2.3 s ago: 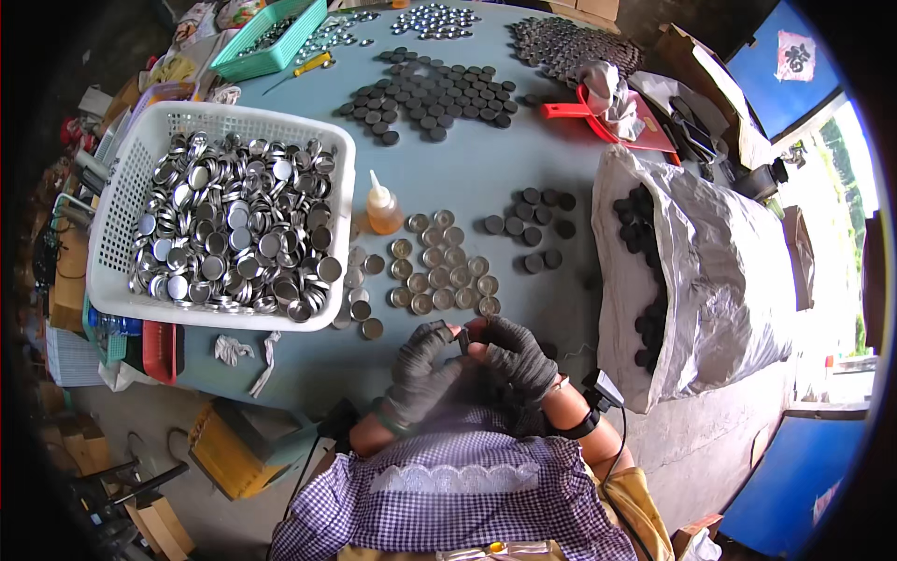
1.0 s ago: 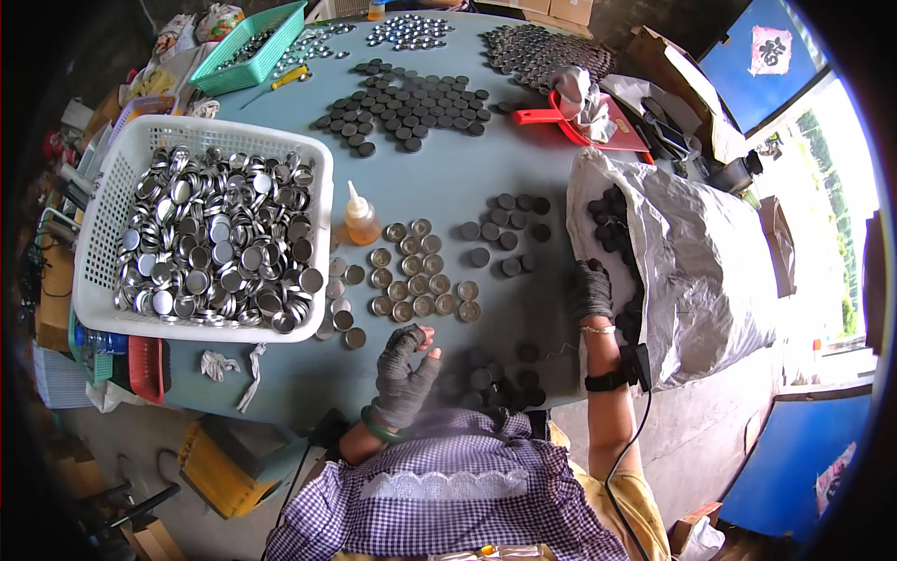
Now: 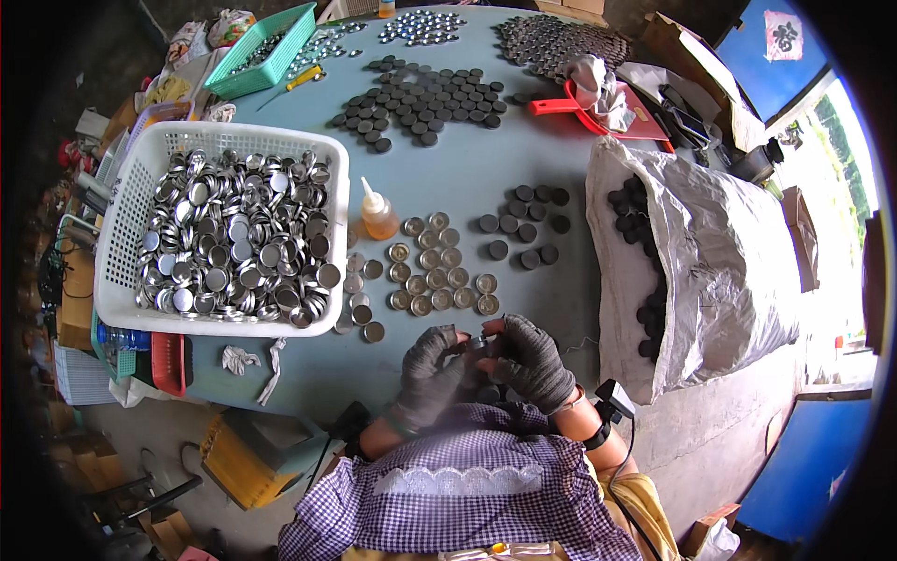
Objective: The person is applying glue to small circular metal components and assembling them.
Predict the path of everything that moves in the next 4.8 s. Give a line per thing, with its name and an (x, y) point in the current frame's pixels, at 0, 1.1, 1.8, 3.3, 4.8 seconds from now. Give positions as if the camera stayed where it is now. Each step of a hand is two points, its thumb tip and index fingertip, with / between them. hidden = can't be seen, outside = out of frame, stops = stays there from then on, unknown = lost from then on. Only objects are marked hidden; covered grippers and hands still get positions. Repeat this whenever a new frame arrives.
black disc: (478, 344) (469, 352) (475, 347) (487, 283) (509, 259)
left hand: (470, 357)/(465, 338) (464, 367)/(464, 346) (473, 371)/(464, 333) (428, 349)/(417, 330) (467, 381)/(451, 340)
right hand: (483, 364)/(490, 334) (482, 366)/(481, 351) (490, 340)/(477, 340) (487, 293)/(490, 272) (479, 358)/(470, 342)

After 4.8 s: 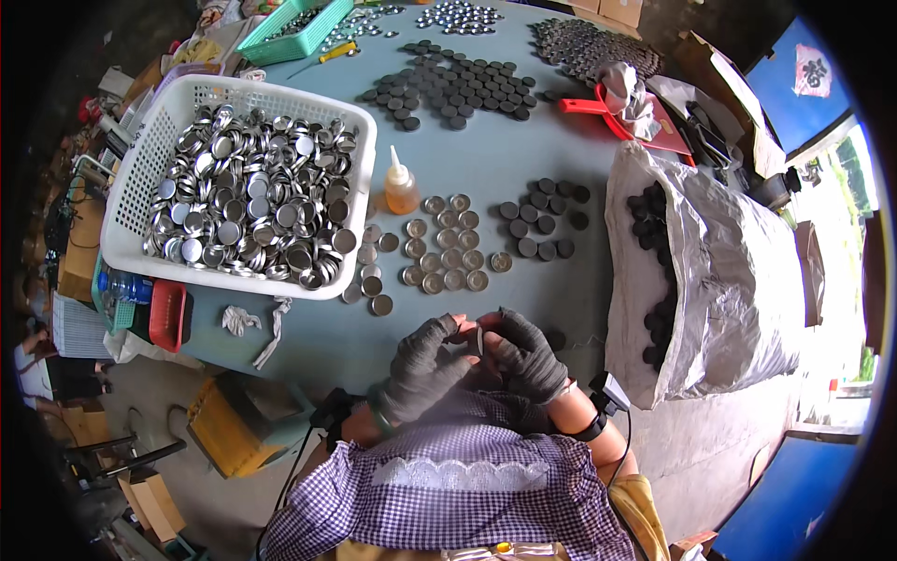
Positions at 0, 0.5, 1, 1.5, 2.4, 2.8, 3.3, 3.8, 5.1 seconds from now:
black disc: (478, 339) (468, 328) (505, 260) stops
black disc: hidden hidden hidden hidden (457, 342) (449, 336) (483, 284) (502, 275) (501, 279)
left hand: (473, 362)/(462, 318) (463, 346)/(454, 305) (427, 332)/(413, 300) (459, 374)/(450, 341) (456, 364)/(445, 326) (454, 355)/(438, 316) (448, 348)/(441, 315) (436, 395)/(437, 363) (457, 360)/(441, 319)
right hand: (487, 340)/(479, 323) (481, 339)/(477, 314) (504, 266)/(510, 254) (507, 266)/(511, 249) (469, 345)/(461, 339) (479, 338)/(472, 320) (479, 302)/(486, 279) (497, 290)/(503, 268) (476, 349)/(480, 327)

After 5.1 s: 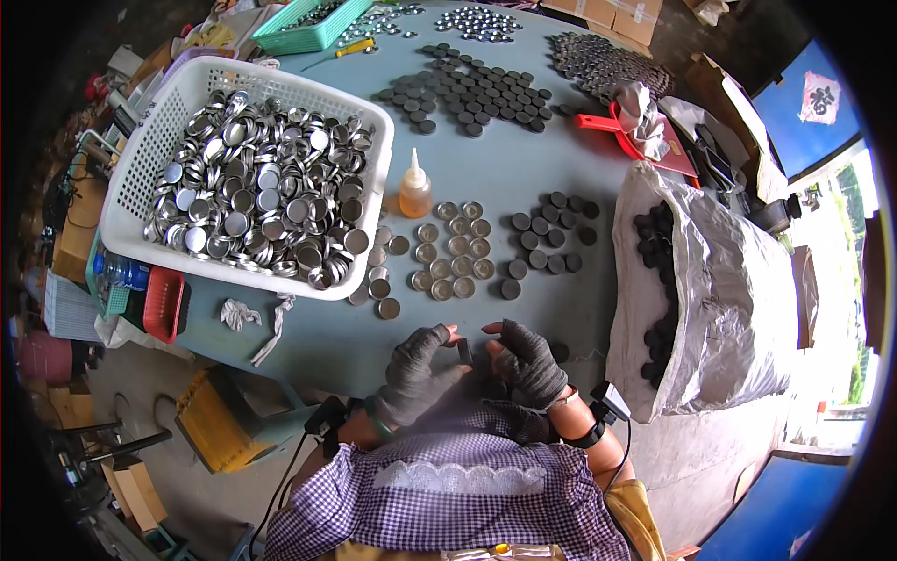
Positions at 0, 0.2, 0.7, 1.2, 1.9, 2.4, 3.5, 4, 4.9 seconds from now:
black disc: (464, 351) (464, 343) (480, 268) (503, 270) stops
black disc: hidden hidden hidden hidden (479, 345) (466, 331) (487, 253) (508, 245) (509, 245)
left hand: (463, 368)/(451, 328) (461, 365)/(452, 325) (451, 353)/(439, 321) (477, 386)/(481, 353) (479, 362)/(466, 320) (467, 349)/(452, 310) (455, 325)/(438, 287) (460, 362)/(465, 335) (470, 359)/(468, 331)
right hand: (482, 359)/(487, 337) (476, 356)/(475, 330) (483, 281)/(488, 259) (519, 300)/(525, 281) (489, 345)/(488, 323) (473, 339)/(469, 320) (482, 268)/(487, 249) (502, 260)/(508, 239) (498, 341)/(494, 307)

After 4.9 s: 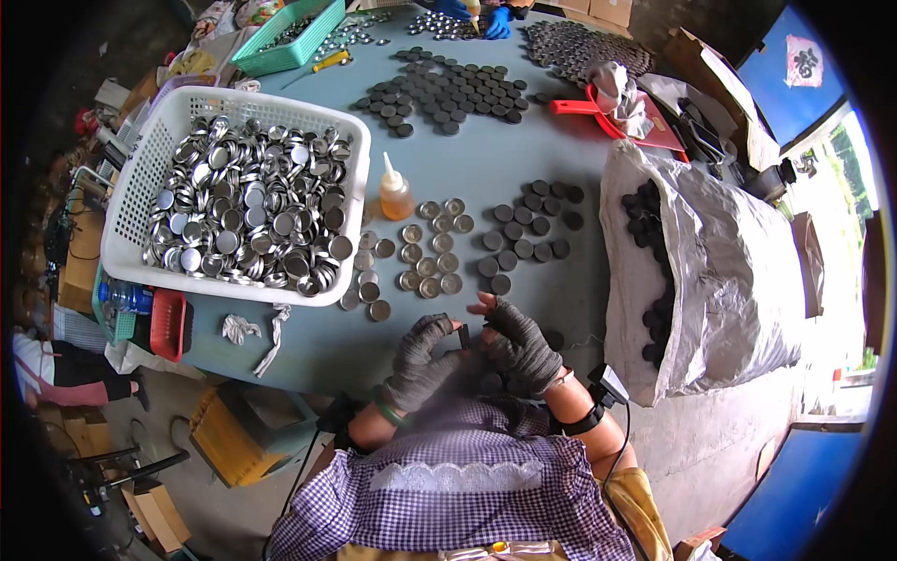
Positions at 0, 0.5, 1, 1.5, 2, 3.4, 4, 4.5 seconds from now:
black disc: (464, 337) (452, 323) (453, 284) (505, 255) hidden (494, 273) stops
black disc: hidden hidden hidden hidden hidden (429, 321) (454, 330) (454, 322)
left hand: (462, 354)/(457, 326) (452, 340)/(445, 314) (434, 327)/(423, 303) (494, 344)/(502, 328) (501, 329)/(509, 318) (416, 339)/(428, 306) (453, 351)/(435, 306) (452, 341)/(435, 297)
right hand: (487, 334)/(481, 300) (463, 331)/(459, 314) (457, 299)/(457, 276) (498, 273)/(496, 262) (495, 277)/(494, 261) (484, 327)/(487, 330) (481, 332)/(478, 294) (464, 325)/(458, 308)

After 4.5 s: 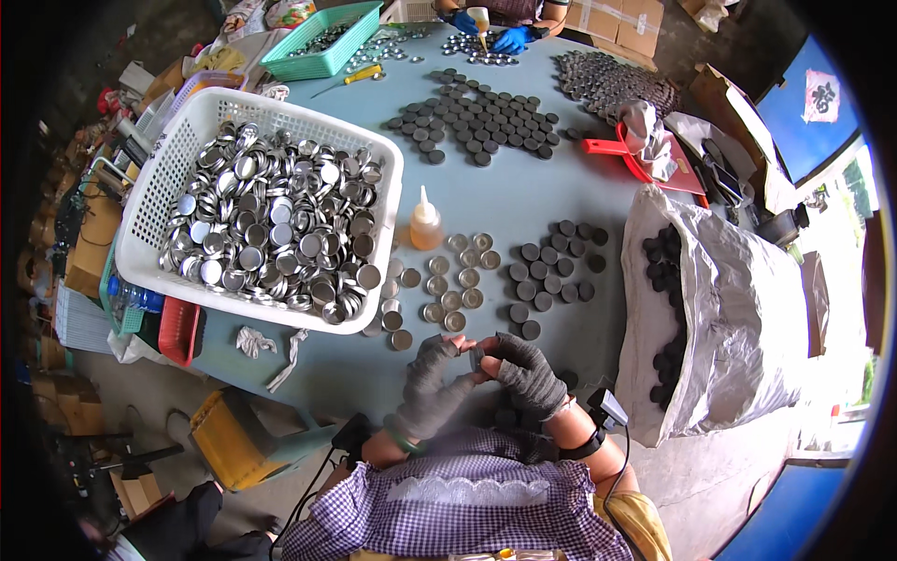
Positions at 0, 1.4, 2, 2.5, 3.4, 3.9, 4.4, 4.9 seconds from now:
black disc: hidden hidden (488, 398) (472, 382) (476, 299) (506, 293) stops
left hand: (473, 377)/(461, 335) (475, 429)/(480, 402) (482, 414)/(480, 385) (471, 395)/(462, 364) (458, 377)/(444, 344) (498, 384)/(513, 368) (509, 371)/(521, 342) (494, 376)/(488, 338)
right hand: (487, 363)/(481, 345) (523, 395)/(528, 372) (496, 397)/(485, 391) (497, 385)/(490, 370) (477, 310)/(480, 291) (515, 310)/(520, 279) (525, 359)/(528, 344) (520, 356)/(516, 332)

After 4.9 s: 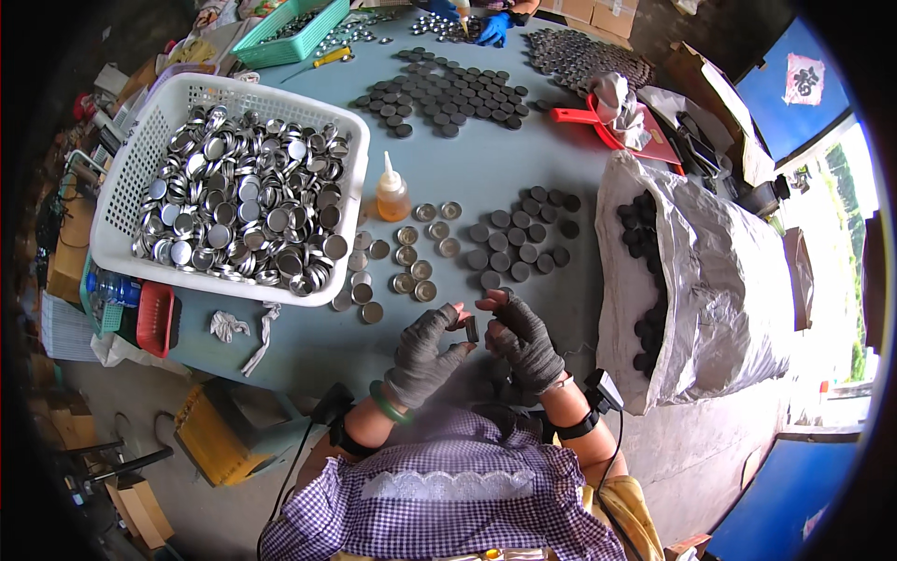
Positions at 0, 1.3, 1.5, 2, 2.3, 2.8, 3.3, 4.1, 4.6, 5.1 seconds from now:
black disc: (471, 330) (460, 266) stops
black disc: hidden hidden hidden (466, 363) (457, 355) (448, 306) (462, 214) hidden hidden hidden
black disc: hidden hidden hidden hidden hidden hidden hidden hidden (483, 345) (450, 338)
left hand: (468, 344)/(459, 304) (469, 388)/(472, 354) (478, 400)/(482, 367) (466, 384)/(466, 350) (455, 371)/(451, 340) (443, 337)/(433, 307) (443, 348)/(434, 324) (503, 373)/(504, 347) (480, 366)/(467, 324) (454, 358)/(432, 315)
right hand: (493, 321)/(488, 298) (464, 279)/(463, 257) (479, 307)/(477, 278) (487, 355)/(485, 327) (484, 348)/(471, 321) (451, 316)/(449, 294) (457, 217)/(462, 210) (522, 334)/(525, 322) (496, 339)/(495, 338) (482, 337)/(472, 309)

